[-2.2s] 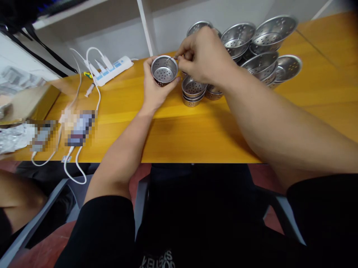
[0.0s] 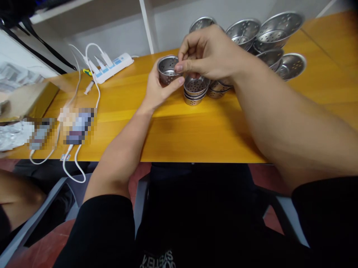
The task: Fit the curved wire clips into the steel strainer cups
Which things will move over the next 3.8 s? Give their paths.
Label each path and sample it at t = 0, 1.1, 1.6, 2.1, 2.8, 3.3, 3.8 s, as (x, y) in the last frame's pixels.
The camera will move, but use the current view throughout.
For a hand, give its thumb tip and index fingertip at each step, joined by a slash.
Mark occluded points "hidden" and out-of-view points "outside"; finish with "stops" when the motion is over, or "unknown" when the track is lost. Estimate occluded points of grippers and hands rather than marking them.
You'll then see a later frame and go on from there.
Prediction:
perforated steel strainer cup: (169, 70) (168, 69) (166, 68) (175, 64) (198, 76) stops
left hand: (176, 82)/(174, 61) (177, 82)/(172, 58) (177, 77)/(168, 56) (182, 79)/(175, 45) (196, 89)/(191, 56) (198, 96)/(189, 55) (192, 96)/(188, 68)
right hand: (174, 74)/(180, 65) (179, 66)/(166, 61) (182, 73)/(171, 73) (204, 37)/(178, 41) (207, 26)/(184, 36) (204, 25)/(182, 37) (162, 120)/(166, 124)

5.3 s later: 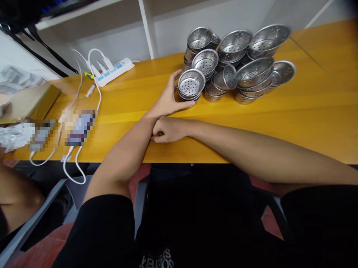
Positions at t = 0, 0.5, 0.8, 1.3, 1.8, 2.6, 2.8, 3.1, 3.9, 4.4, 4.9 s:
perforated steel strainer cup: (191, 83) (179, 78) (164, 70) (156, 68) (157, 68) (165, 67) (165, 68) (165, 68) (170, 73) (184, 89) (186, 91)
perforated steel strainer cup: (190, 95) (178, 90) (165, 82) (160, 78) (162, 77) (166, 77) (167, 73) stops
left hand: (194, 105)/(186, 72) (184, 94)/(175, 75) (170, 82)/(155, 72) (164, 80)/(150, 74) (164, 77)/(151, 72) (171, 78)/(156, 66) (172, 78)/(156, 62) (173, 80)/(156, 61) (184, 81)/(166, 63) (193, 108)/(193, 79) (191, 108)/(194, 82)
right hand: (153, 138)/(165, 139) (155, 138)/(164, 138) (153, 137)/(164, 136) (161, 133)/(167, 133) (198, 112)/(197, 87) (205, 101)/(199, 88) (204, 101)/(199, 89) (204, 100)/(198, 96) (202, 98)/(195, 96) (186, 100)/(182, 100) (186, 103)/(185, 97)

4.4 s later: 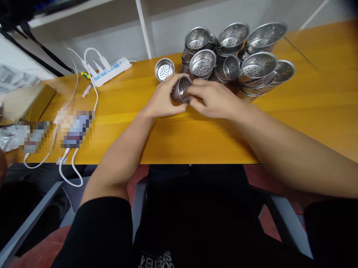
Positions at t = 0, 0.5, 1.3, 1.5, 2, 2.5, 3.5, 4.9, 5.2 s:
perforated steel strainer cup: (181, 90) (184, 92) (183, 90) (184, 90) (182, 90) (157, 90) (123, 89) stops
perforated steel strainer cup: (164, 70) (164, 70) (164, 70) (164, 70) (164, 70) (164, 70) (164, 72) (174, 77) (177, 87)
perforated steel strainer cup: (166, 82) (166, 82) (166, 82) (166, 82) (166, 82) (166, 82) (166, 82) (161, 82) (159, 79)
curved wire clip: hidden hidden hidden hidden (188, 93) (186, 113) stops
left hand: (190, 108)/(190, 80) (189, 109)/(191, 83) (182, 104)/(193, 81) (184, 104)/(194, 80) (188, 103)/(191, 79) unknown
right hand: (183, 101)/(180, 101) (184, 104)/(182, 98) (183, 103)/(183, 100) (184, 103)/(184, 102) (183, 105)/(185, 105) (184, 115)/(184, 114) (186, 116)/(184, 111) stops

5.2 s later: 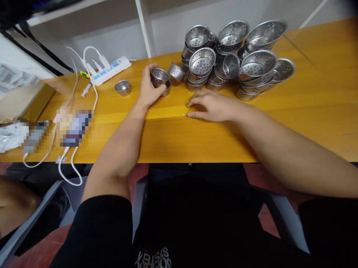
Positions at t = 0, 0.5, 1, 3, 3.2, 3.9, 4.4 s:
perforated steel strainer cup: (159, 77) (167, 77) (183, 89) hidden (120, 79) stops
perforated steel strainer cup: (165, 89) (165, 89) (165, 89) (165, 89) (165, 89) (159, 69) (188, 86)
left hand: (165, 89)/(157, 65) (175, 91)/(166, 57) (183, 81)/(185, 80) unknown
right hand: (187, 115)/(185, 111) (187, 100)/(181, 92) (183, 103)/(180, 97) (184, 116)/(187, 112) (185, 116)/(188, 113) (184, 103)/(182, 96) (182, 105)/(182, 101)

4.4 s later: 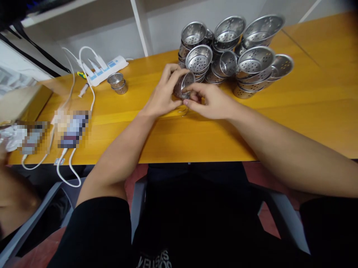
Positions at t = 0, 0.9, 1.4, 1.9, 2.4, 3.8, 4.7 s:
perforated steel strainer cup: (175, 84) (175, 84) (175, 84) (175, 84) (175, 84) (183, 89) (178, 88)
perforated steel strainer cup: (184, 85) (185, 86) (176, 77) (135, 76) (111, 76) stops
left hand: (192, 100)/(191, 74) (189, 99)/(197, 77) (180, 90)/(181, 64) unknown
right hand: (179, 105)/(179, 100) (186, 90)/(191, 103) (183, 101)/(185, 107) (181, 105)/(183, 106) (181, 108)/(184, 109) (178, 109)/(179, 103) (182, 101)/(182, 99)

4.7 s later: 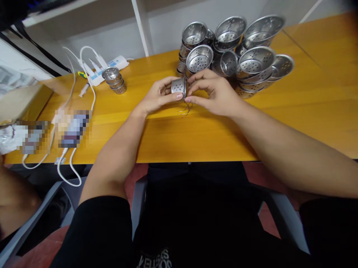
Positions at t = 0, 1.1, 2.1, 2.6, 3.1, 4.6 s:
perforated steel strainer cup: (179, 88) (109, 58) (110, 69) stops
perforated steel strainer cup: (199, 59) (199, 59) (199, 59) (199, 59) (201, 61) (180, 89)
left hand: (182, 99)/(184, 84) (122, 57)/(96, 54) (129, 71)/(105, 49) (171, 90)/(169, 76) (171, 92)/(170, 80) (183, 109)/(185, 80)
right hand: (183, 100)/(182, 99) (182, 109)/(184, 107) (183, 114)/(187, 111) (191, 84)/(189, 68) (192, 76)/(190, 78) (177, 103)/(178, 92)

